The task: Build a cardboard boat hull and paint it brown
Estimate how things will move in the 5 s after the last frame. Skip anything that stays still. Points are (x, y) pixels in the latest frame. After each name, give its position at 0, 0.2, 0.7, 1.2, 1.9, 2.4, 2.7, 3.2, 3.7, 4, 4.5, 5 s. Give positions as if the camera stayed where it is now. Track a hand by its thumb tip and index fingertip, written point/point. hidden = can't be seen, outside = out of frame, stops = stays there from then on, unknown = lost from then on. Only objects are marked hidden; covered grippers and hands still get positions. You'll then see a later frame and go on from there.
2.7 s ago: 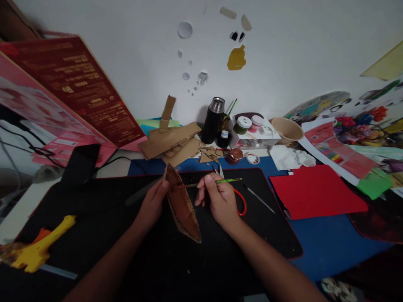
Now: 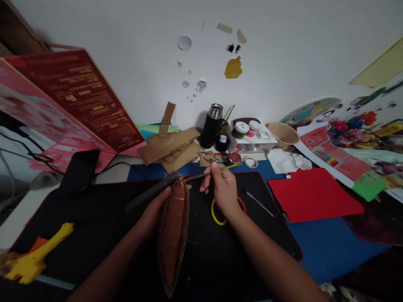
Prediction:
brown cardboard boat hull: (173, 233) (173, 234) (172, 232) (170, 232) (171, 231) (171, 232) (180, 211) (174, 201) (175, 202) stops
green-handled paintbrush: (211, 173) (213, 170) (215, 171) (214, 170) (214, 172) (217, 166) (214, 175) (207, 195) (206, 197) (205, 187) (207, 186) (205, 189)
left hand: (174, 184)/(191, 188) (174, 184)/(191, 187) (173, 184)/(188, 186) (173, 185)/(188, 187) (174, 186)/(189, 190) (174, 186)/(189, 188) (166, 181)/(175, 179) (156, 180)/(167, 176) (158, 181)/(168, 176) (163, 182)/(173, 179) (158, 181)/(170, 177) (158, 181)/(170, 178)
right hand: (213, 161)/(206, 172) (221, 158)/(214, 169) (221, 157)/(213, 169) (221, 157)/(213, 169) (220, 159)/(211, 171) (222, 154)/(214, 166) (219, 161)/(209, 176) (207, 181)/(203, 201) (201, 185)/(198, 205) (203, 177)/(196, 194) stops

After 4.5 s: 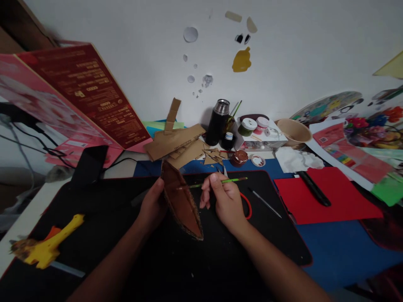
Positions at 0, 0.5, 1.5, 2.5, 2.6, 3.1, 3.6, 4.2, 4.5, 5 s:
green-handled paintbrush: (212, 184) (210, 186) (213, 189) (212, 192) (211, 188) (211, 193) (210, 202) (205, 201) (210, 199) (206, 202)
right hand: (212, 173)/(204, 190) (210, 174)/(203, 192) (206, 179)/(200, 197) (209, 183)/(204, 198) (207, 180)/(202, 194) (207, 183)/(203, 199) (206, 192)/(204, 208) (203, 190)/(200, 208) (205, 190)/(202, 206) (201, 193)/(198, 211)

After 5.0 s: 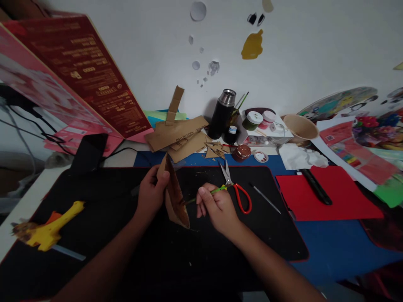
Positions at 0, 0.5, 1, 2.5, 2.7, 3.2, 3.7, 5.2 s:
brown cardboard boat hull: (175, 194) (169, 190) (169, 190) (169, 190) (168, 187) (165, 186) (164, 184) (163, 187)
green-handled paintbrush: (206, 195) (210, 192) (213, 193) (208, 191) (210, 192) (216, 198) (220, 196) (217, 190)
left hand: (169, 168)/(169, 168) (160, 166)/(163, 168) (157, 165)/(162, 166) (158, 165)/(162, 166) (156, 166)/(159, 167) (152, 166)/(155, 167) (149, 165)/(153, 168) (147, 167)/(154, 168)
right hand: (201, 186)/(197, 203) (208, 183)/(202, 199) (210, 182)/(206, 200) (204, 180)/(200, 197) (204, 184)/(199, 201) (212, 190)/(208, 207) (219, 186)/(212, 203) (219, 180)/(211, 197)

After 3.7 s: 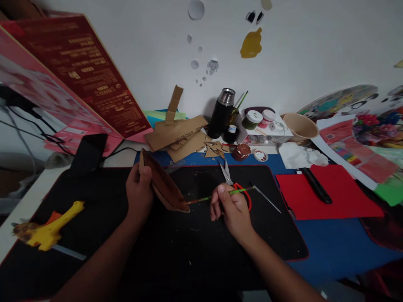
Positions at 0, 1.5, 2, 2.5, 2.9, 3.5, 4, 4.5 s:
brown cardboard boat hull: (163, 184) (163, 187) (164, 189) (166, 191) (165, 193) (164, 195) (164, 196) (163, 199)
green-handled paintbrush: (220, 195) (216, 189) (217, 191) (219, 191) (217, 189) (216, 188) (216, 187) (215, 182)
left hand: (148, 165)/(152, 168) (147, 167)/(153, 168) (148, 165)/(155, 166) (147, 165)/(157, 167) (149, 163)/(158, 167) (150, 161)/(162, 166) (152, 163)/(167, 163) (154, 164)/(170, 163)
right hand: (218, 185)/(212, 203) (218, 179)/(210, 196) (216, 179)/(209, 197) (218, 178)/(210, 201) (220, 174)/(210, 196) (221, 172)/(212, 194) (220, 170)/(212, 193) (221, 169)/(212, 189)

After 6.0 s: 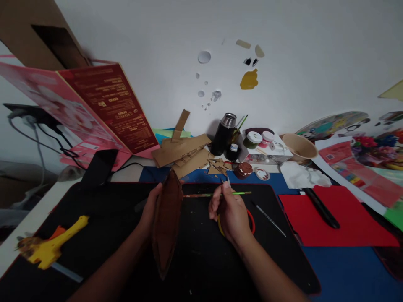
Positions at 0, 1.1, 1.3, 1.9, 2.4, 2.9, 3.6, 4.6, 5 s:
brown cardboard boat hull: (167, 223) (165, 224) (165, 223) (166, 230) (163, 231) (163, 232) (165, 232) (164, 236) (163, 235)
green-handled paintbrush: (217, 195) (214, 190) (211, 198) (215, 187) (213, 195) (215, 193) (216, 185) (217, 186) (219, 180)
left hand: (166, 183)/(180, 183) (164, 182)/(179, 183) (164, 182)/(180, 184) (170, 184)/(187, 184) (168, 183)/(186, 183) (169, 184)/(188, 185) (173, 189)/(192, 192) (175, 190)/(193, 194) (176, 190)/(197, 196)
right hand: (225, 181)/(215, 199) (222, 176)/(214, 190) (220, 180)/(213, 198) (222, 172)/(216, 186) (223, 177)/(215, 194) (223, 177)/(218, 193) (227, 169)/(221, 184) (227, 169)/(221, 185) (228, 164)/(222, 179)

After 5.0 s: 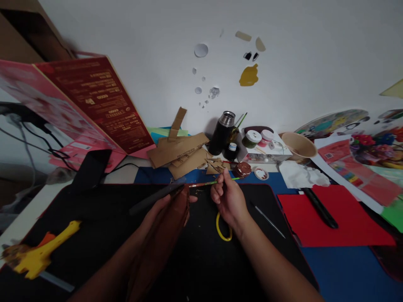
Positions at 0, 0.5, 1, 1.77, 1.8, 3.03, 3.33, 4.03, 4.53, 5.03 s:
brown cardboard boat hull: (159, 242) (158, 243) (158, 243) (167, 240) (167, 240) (173, 230) (174, 228) (172, 214) (173, 217) (174, 218)
green-handled paintbrush: (217, 182) (214, 187) (215, 185) (219, 181) (219, 182) (222, 182) (221, 187) (207, 193) stops
right hand: (226, 165)/(220, 181) (226, 169)/(220, 186) (226, 168)/(219, 183) (229, 167)/(222, 181) (229, 167)/(221, 181) (234, 169)/(224, 182) (231, 174)/(221, 189) (211, 184)/(200, 193) (211, 180)/(199, 189) (209, 182)/(198, 193)

